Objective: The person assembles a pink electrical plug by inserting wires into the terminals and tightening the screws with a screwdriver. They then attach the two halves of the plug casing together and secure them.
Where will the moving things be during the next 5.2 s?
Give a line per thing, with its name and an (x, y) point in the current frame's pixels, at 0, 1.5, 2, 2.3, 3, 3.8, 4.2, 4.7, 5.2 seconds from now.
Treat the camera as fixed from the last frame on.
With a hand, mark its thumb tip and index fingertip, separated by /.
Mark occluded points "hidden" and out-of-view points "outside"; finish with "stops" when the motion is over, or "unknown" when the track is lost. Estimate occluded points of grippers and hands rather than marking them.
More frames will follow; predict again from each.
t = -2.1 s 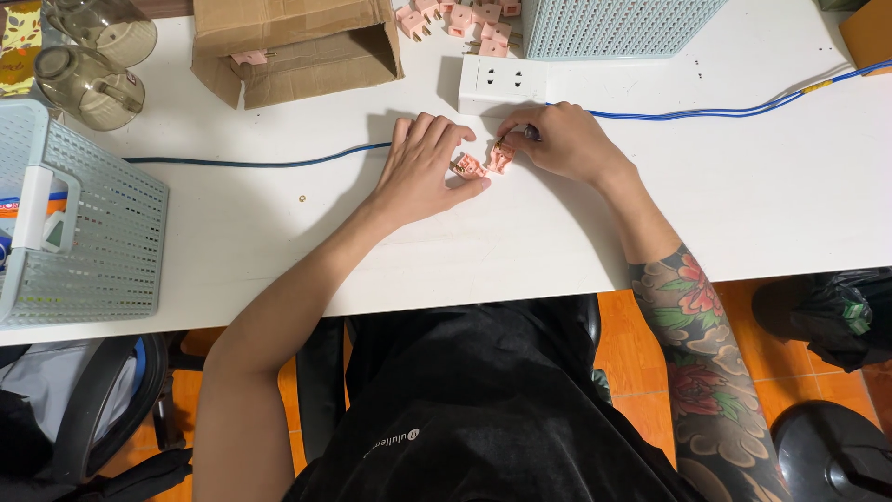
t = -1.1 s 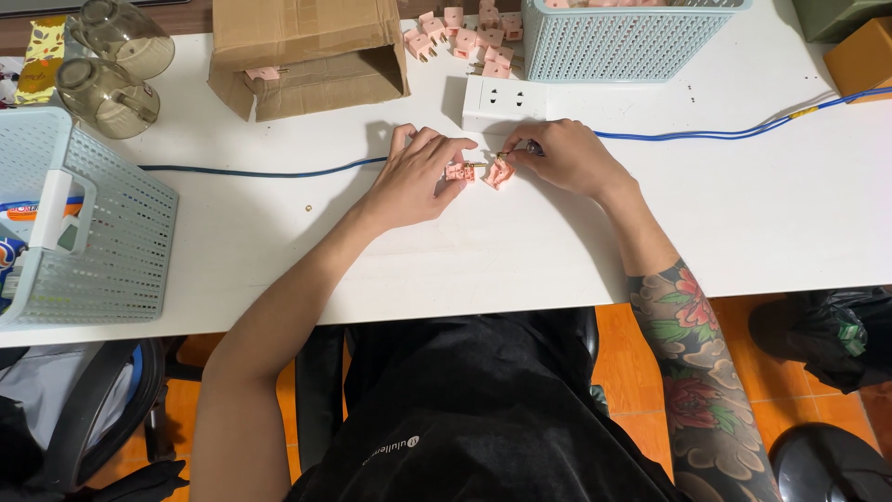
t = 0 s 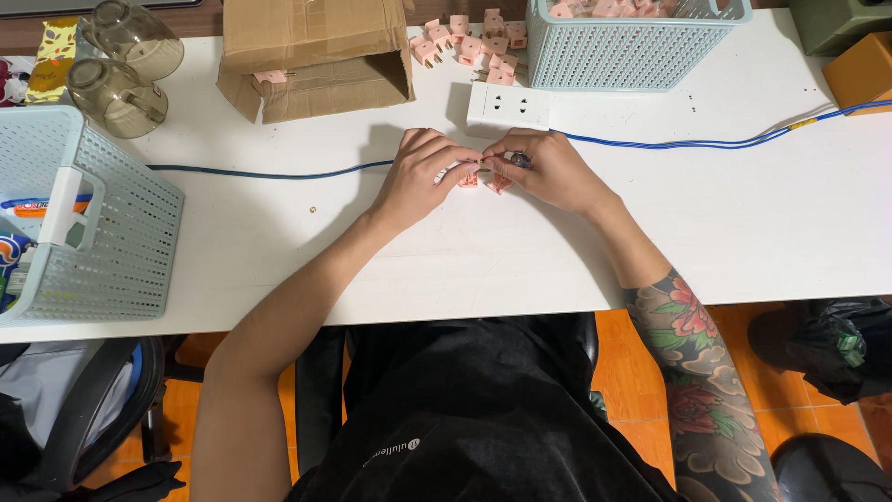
clear-handled screwdriver: (517, 159) (505, 178) (502, 180) (504, 179) (552, 124) (536, 147) (502, 145) stops
left hand: (475, 166)/(478, 157) (470, 185)/(467, 180) (466, 187)/(464, 179) (465, 188)/(463, 180) (472, 190)/(469, 172) (428, 167)/(420, 157) stops
right hand: (488, 168)/(485, 162) (482, 185)/(480, 177) (480, 184)/(480, 177) (482, 185)/(483, 179) (527, 118)/(515, 107) (536, 159)/(536, 144) (521, 167)/(510, 152) (514, 173)/(508, 161) (541, 179)/(541, 166)

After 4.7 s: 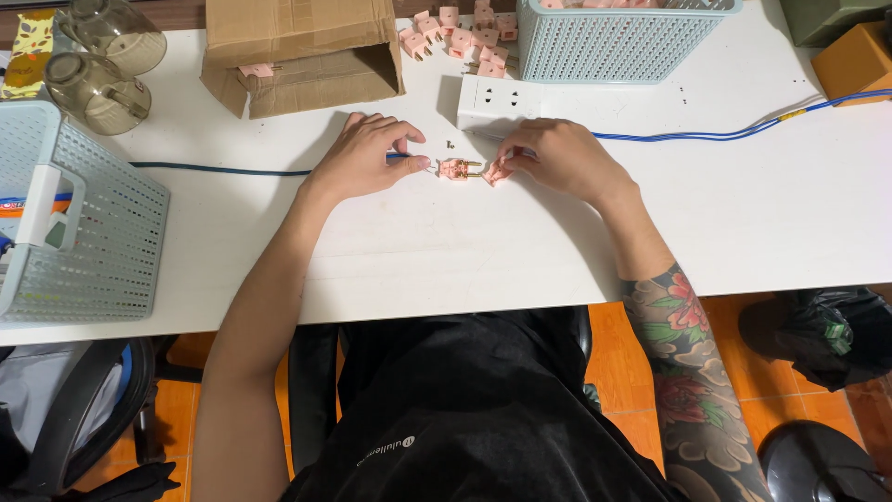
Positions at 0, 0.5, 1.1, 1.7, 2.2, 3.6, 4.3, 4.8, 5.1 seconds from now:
pink plug cover half: (495, 172) (497, 171) (493, 175) (495, 159) (500, 133) (499, 142) (503, 136) stops
left hand: (426, 165)/(420, 146) (424, 166)/(419, 149) (490, 425)/(528, 384) (469, 312)/(478, 294) (454, 331)/(461, 317) (402, 157)/(401, 144) (410, 158)/(407, 145) stops
right hand: (507, 166)/(501, 154) (534, 172)/(534, 159) (508, 183)/(501, 171) (509, 155)/(507, 154) (512, 128)/(514, 129) (501, 151)/(512, 147) (505, 140)/(515, 140) (508, 138)/(517, 136) (510, 137)/(519, 133)

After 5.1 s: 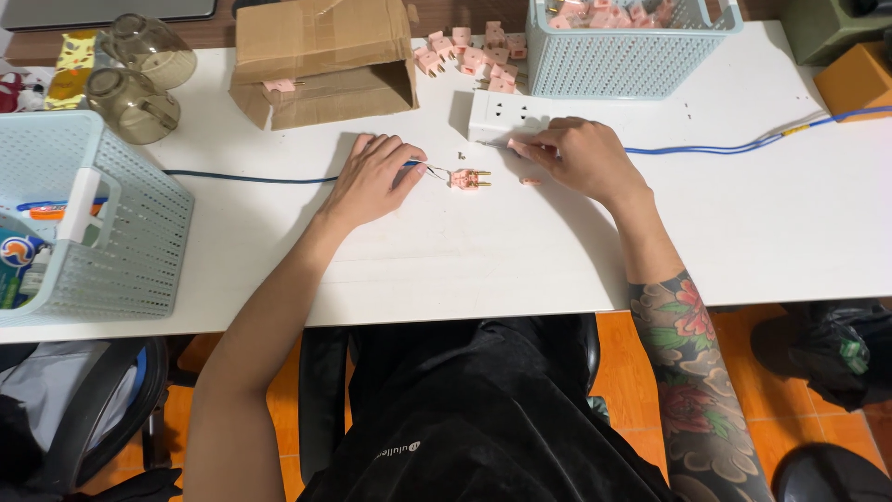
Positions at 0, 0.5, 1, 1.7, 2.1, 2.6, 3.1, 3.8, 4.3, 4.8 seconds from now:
pink plug cover half: (519, 146) (524, 153) (531, 155) (519, 155) (515, 154) (521, 151) (506, 167) (505, 150) (505, 165) hidden
right hand: (521, 151)/(529, 147) (525, 159)/(535, 158) (541, 166)/(547, 164) (523, 164)/(529, 160) (524, 160)/(529, 156) (531, 147)/(534, 149) (516, 161)/(519, 168) (514, 144)/(514, 149) (511, 176)/(513, 159) (499, 169)/(496, 154)

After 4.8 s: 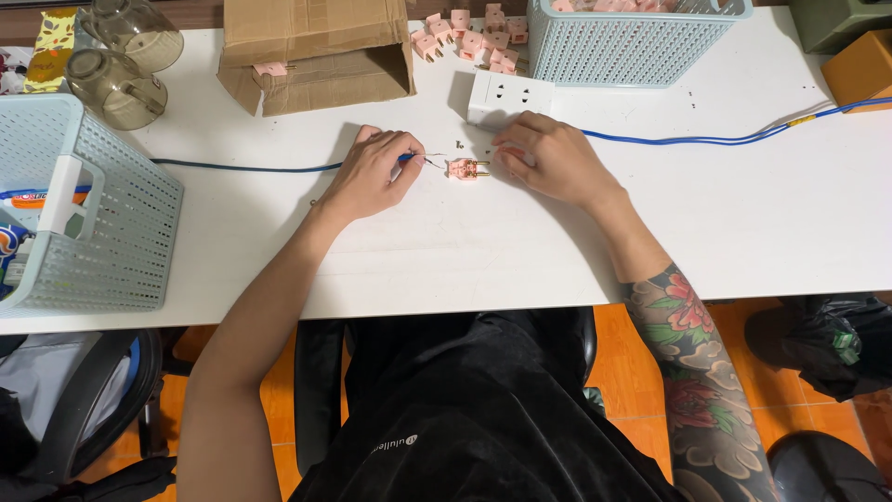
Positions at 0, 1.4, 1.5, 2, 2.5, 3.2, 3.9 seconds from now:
left hand: (423, 160)/(418, 165) (443, 177)/(438, 178) (443, 177)/(437, 179) (443, 177)/(438, 178) (439, 171)/(437, 172) (461, 178)/(453, 155) (458, 178)/(448, 160)
right hand: (499, 160)/(497, 143) (465, 173)/(469, 170) (464, 173)/(470, 170) (466, 172)/(470, 168) (481, 155)/(484, 150) (487, 163)/(488, 153) (479, 165)/(487, 158)

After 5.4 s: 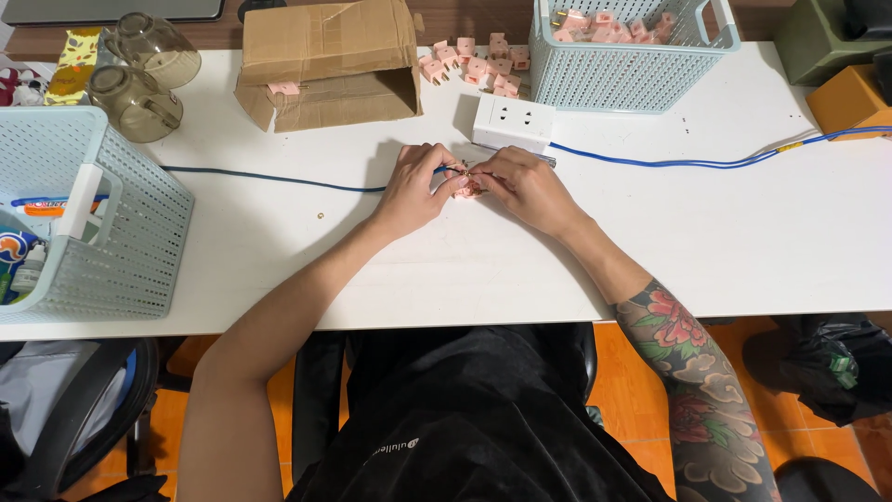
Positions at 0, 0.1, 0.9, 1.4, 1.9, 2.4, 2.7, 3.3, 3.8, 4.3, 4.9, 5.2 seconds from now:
brass plug pin: (470, 173) (471, 173) (470, 171) (469, 170) (470, 171) (468, 170) (470, 166) (484, 160) (478, 165) stops
left hand: (465, 179)/(449, 177) (465, 180)/(449, 177) (462, 170)/(444, 175) (461, 171)/(446, 174) (467, 177)/(448, 173) (466, 175)/(447, 171) (453, 155)/(445, 169) (453, 162)/(445, 170) (457, 168)/(450, 174) stops
right hand: (475, 178)/(474, 173) (476, 178)/(475, 172) (475, 177)/(473, 170) (470, 179)/(470, 170) (472, 177)/(471, 172) (468, 179)/(467, 172) (476, 172)/(477, 166) (483, 164)/(485, 157) (480, 168)/(480, 162) stops

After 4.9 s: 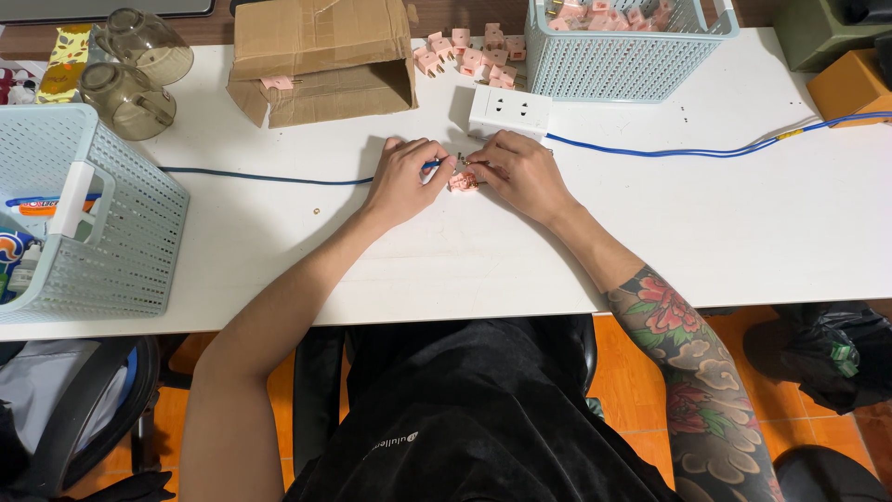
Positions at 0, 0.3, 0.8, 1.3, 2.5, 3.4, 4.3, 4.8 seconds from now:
clear-handled screwdriver: (540, 151) (540, 151) (540, 151) (540, 151) (540, 151) (523, 149) (488, 124) (482, 129)
left hand: (452, 162)/(445, 170) (452, 162)/(446, 170) (453, 161)/(446, 171) (465, 196)/(466, 161) (449, 188)/(464, 169) (447, 188)/(456, 175) stops
right hand: (472, 168)/(471, 159) (473, 167)/(473, 158) (472, 166)/(473, 158) (469, 172)/(471, 165) (477, 178)/(479, 172) (541, 161)/(546, 150) (504, 105)/(486, 84) (491, 116)/(471, 96)

